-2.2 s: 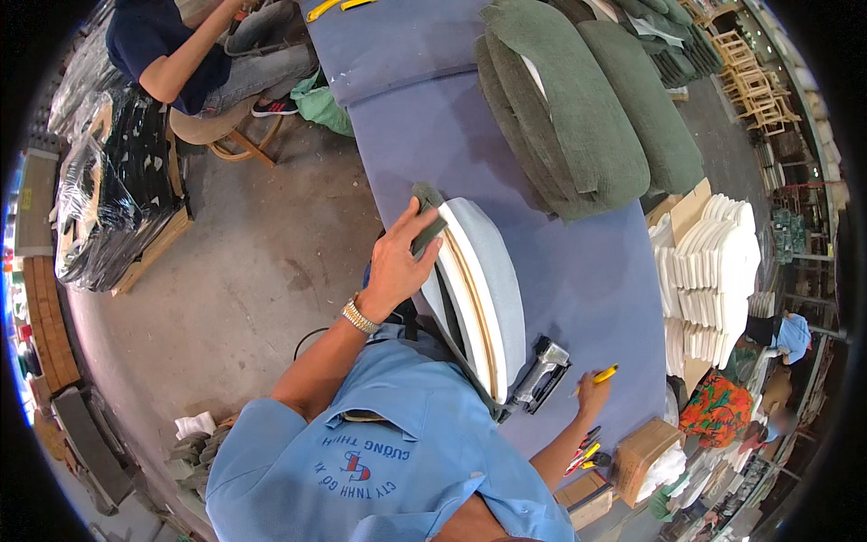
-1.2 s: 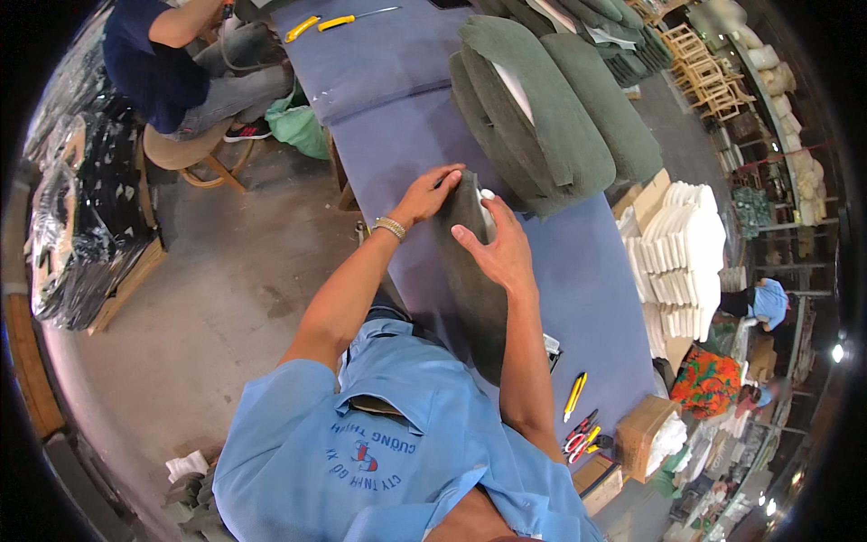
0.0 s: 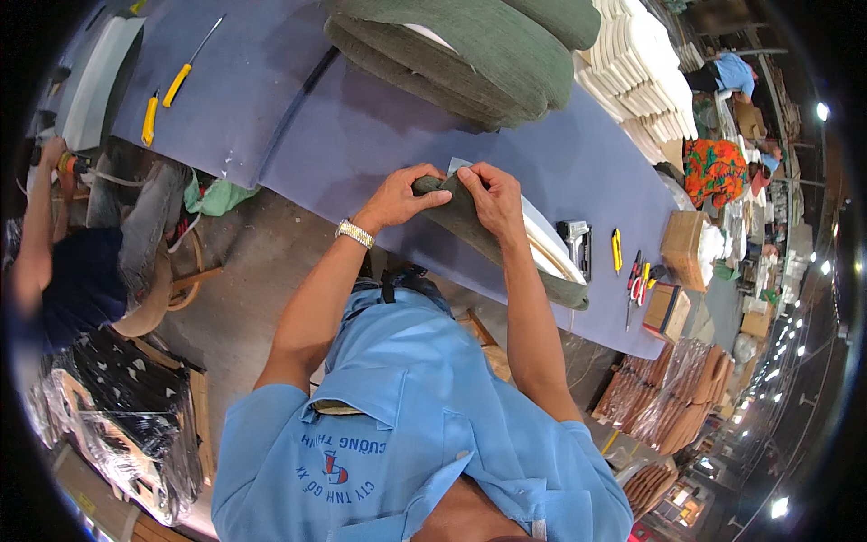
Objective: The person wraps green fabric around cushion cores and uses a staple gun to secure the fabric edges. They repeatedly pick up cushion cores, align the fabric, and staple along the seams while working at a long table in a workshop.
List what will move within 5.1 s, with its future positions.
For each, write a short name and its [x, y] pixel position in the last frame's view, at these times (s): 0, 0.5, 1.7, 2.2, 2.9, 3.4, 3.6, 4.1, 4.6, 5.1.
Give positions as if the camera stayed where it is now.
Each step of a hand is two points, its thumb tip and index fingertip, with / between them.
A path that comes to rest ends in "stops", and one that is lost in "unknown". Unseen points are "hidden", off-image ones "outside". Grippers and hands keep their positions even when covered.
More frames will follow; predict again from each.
cushion core with green fabric cover: [504, 237] [504, 246] [472, 229] [455, 198] [508, 221] [590, 233] [587, 258] [623, 266] [556, 255] [515, 250]
silver pneumatic staple gun: [576, 247] [576, 247] [576, 247] [582, 245] [592, 254] stops
left hand: [447, 198]/[439, 183] [435, 216]/[422, 188] [385, 147]/[391, 153] [384, 108]/[374, 111] [436, 225]/[445, 214] [516, 199]/[507, 199] [511, 214]/[511, 215] unknown
right hand: [460, 170]/[463, 178] [436, 177]/[442, 190] [578, 284]/[578, 282] [560, 250]/[576, 238] [582, 268]/[581, 220] [630, 327]/[623, 312] [624, 349]/[619, 341] [593, 371]/[595, 363] [604, 209]/[601, 199] [549, 218]/[546, 211]

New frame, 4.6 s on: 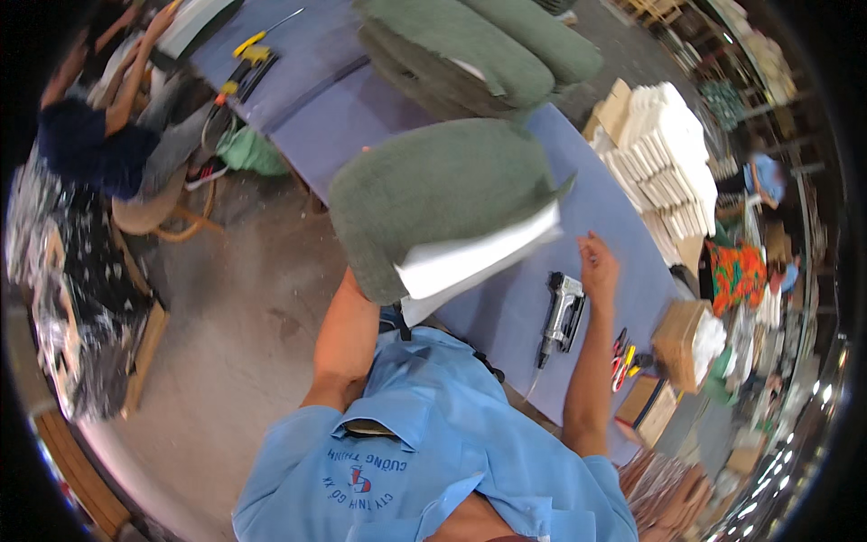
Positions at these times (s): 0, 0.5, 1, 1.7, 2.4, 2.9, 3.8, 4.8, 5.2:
cushion core with green fabric cover: [492, 254] [466, 266] [447, 251] [497, 226] [483, 226] [525, 170] [547, 220] [552, 228] [540, 220]
right hand: [575, 246]/[575, 236] [519, 254]/[521, 253] [507, 252]/[504, 257] [524, 210]/[515, 222] [524, 208]/[519, 217] [579, 163]/[566, 163] [523, 220]/[531, 207] [535, 212]/[537, 210] [521, 210]/[524, 213]

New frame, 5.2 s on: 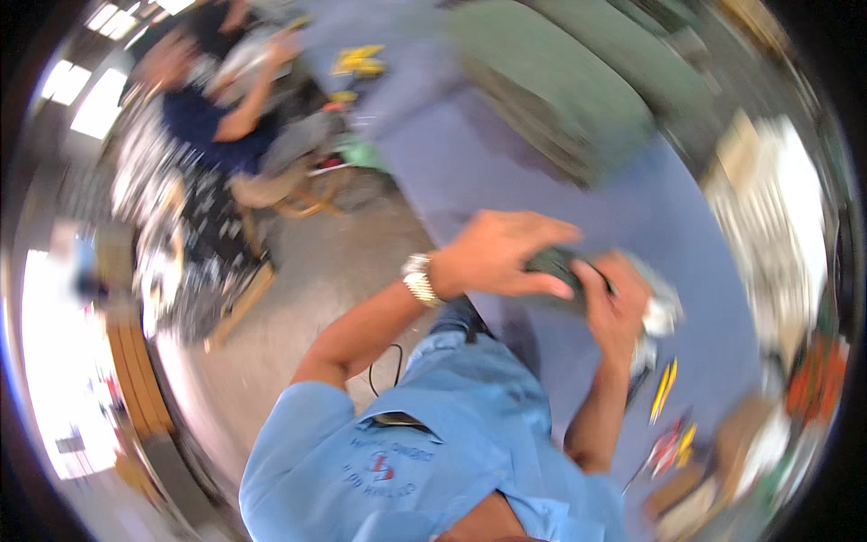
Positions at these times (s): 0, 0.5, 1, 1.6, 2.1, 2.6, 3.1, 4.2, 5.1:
cushion core with green fabric cover: [596, 282] [584, 333] [617, 321] [667, 307] [574, 290] [578, 283] [594, 262] [586, 209] [572, 275]
left hand: [558, 295]/[572, 232] [212, 514]/[163, 472] [242, 516]/[262, 500] [533, 260]/[562, 276] [510, 287]/[496, 274] [515, 266]/[514, 278] [500, 243]/[513, 256] [504, 223]/[509, 234] [560, 219]/[554, 185]
right hand: [580, 267]/[584, 270] [721, 219]/[730, 214] [762, 268]/[779, 270] [762, 356]/[755, 344] [630, 330]/[632, 326] [570, 326]/[545, 347] [522, 506]/[519, 458] [551, 207]/[555, 203] [611, 219]/[605, 224]

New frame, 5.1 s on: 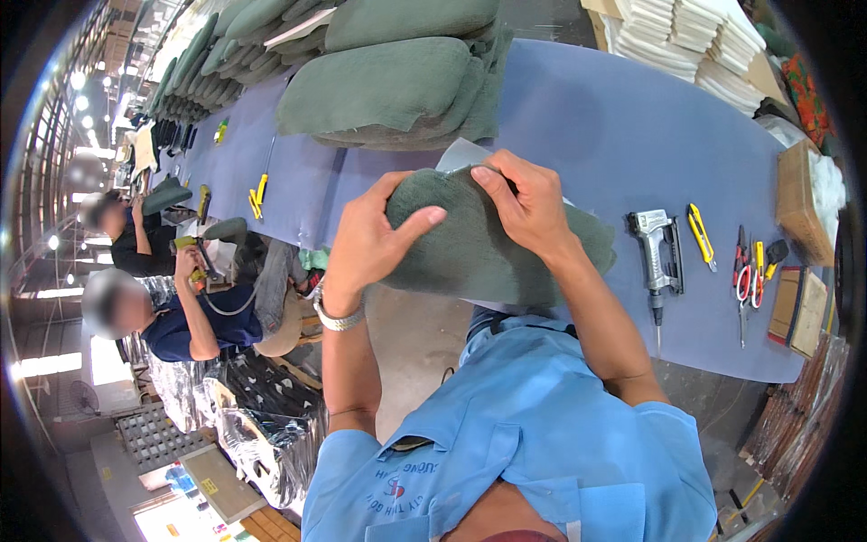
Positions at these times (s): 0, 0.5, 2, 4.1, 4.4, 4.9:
cushion core with green fabric cover: [490, 241] [497, 251] [549, 243] [547, 189] [532, 177] [546, 191]
left hand: [439, 211]/[418, 188] [433, 231]/[412, 220] [547, 312]/[516, 278] [489, 261]/[479, 245] [479, 249]/[471, 230] [494, 255]/[482, 235]
right hand: [473, 172]/[479, 176] [465, 190]/[478, 201] [548, 274]/[551, 306] [498, 260]/[504, 275] [486, 249]/[490, 266] [657, 242]/[658, 237]

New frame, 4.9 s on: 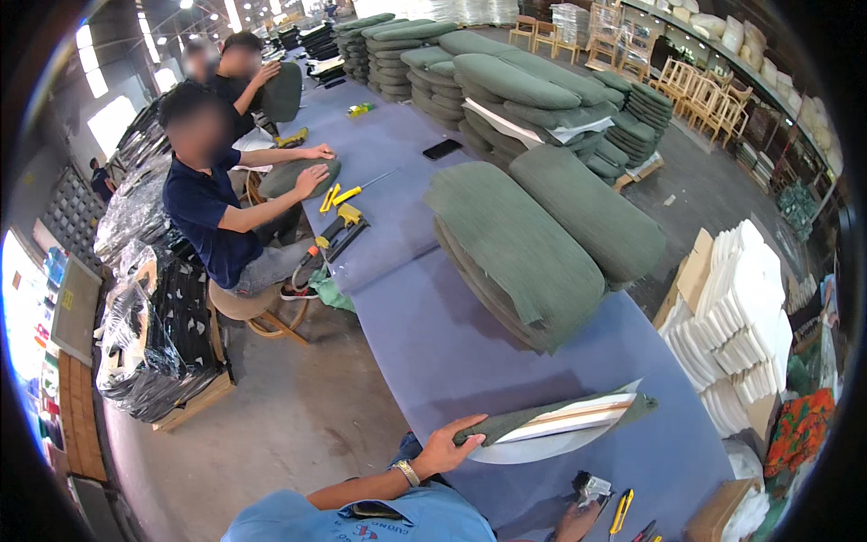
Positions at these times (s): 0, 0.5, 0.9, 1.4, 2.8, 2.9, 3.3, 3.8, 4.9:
cushion core with green fabric cover: [555, 424] [554, 442] [553, 445] [552, 446] [555, 449] [554, 451] [551, 459] [547, 462] [506, 488]
silver pneumatic staple gun: [589, 496] [590, 505] [514, 497] [503, 497] [546, 523] [556, 516] [557, 531] stops
left hand: [482, 438]/[483, 416] [489, 452]/[487, 422] [489, 461]/[486, 430] [482, 465]/[486, 432] [479, 469]/[493, 435] [476, 474]/[493, 440] [467, 484]/[493, 453] [458, 489]/[489, 460] [428, 505]/[468, 471]
right hand: [590, 500]/[594, 497] [585, 500]/[592, 498] [494, 512]/[504, 503] [487, 508]/[499, 493] [533, 527]/[550, 517] [548, 525]/[563, 518] [620, 467]/[634, 456] [641, 459]/[629, 460] [547, 501]/[540, 507]

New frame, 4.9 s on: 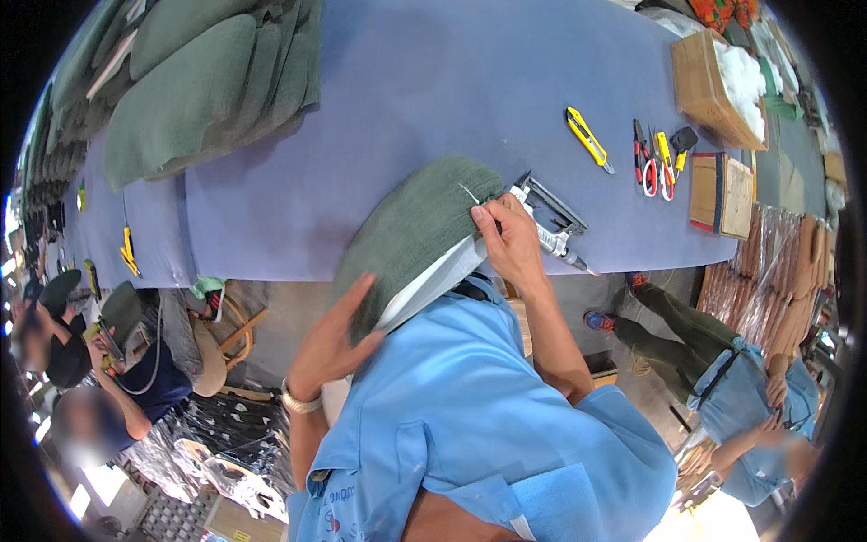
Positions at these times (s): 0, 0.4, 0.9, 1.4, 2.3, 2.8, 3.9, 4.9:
cushion core with green fabric cover: [417, 247] [407, 230] [412, 231] [420, 212] [420, 215] [424, 219] [422, 199] [405, 221]
silver pneumatic staple gun: [549, 221] [549, 221] [549, 221] [549, 221] [549, 221] [549, 221] [501, 218] [504, 223]
left hand: [380, 340]/[367, 276] [441, 279]/[439, 211] [440, 272]/[450, 202] [426, 245]/[460, 182] [447, 205]/[451, 147] [452, 197]/[453, 143] [438, 209]/[456, 147] [471, 118]/[476, 126]
right hand: [473, 213]/[480, 221] [482, 201]/[480, 209] [491, 220]/[490, 223] [468, 210]/[468, 211] [454, 192]/[452, 198] [515, 245]/[532, 211] [477, 246]/[494, 193] [481, 244]/[489, 192]

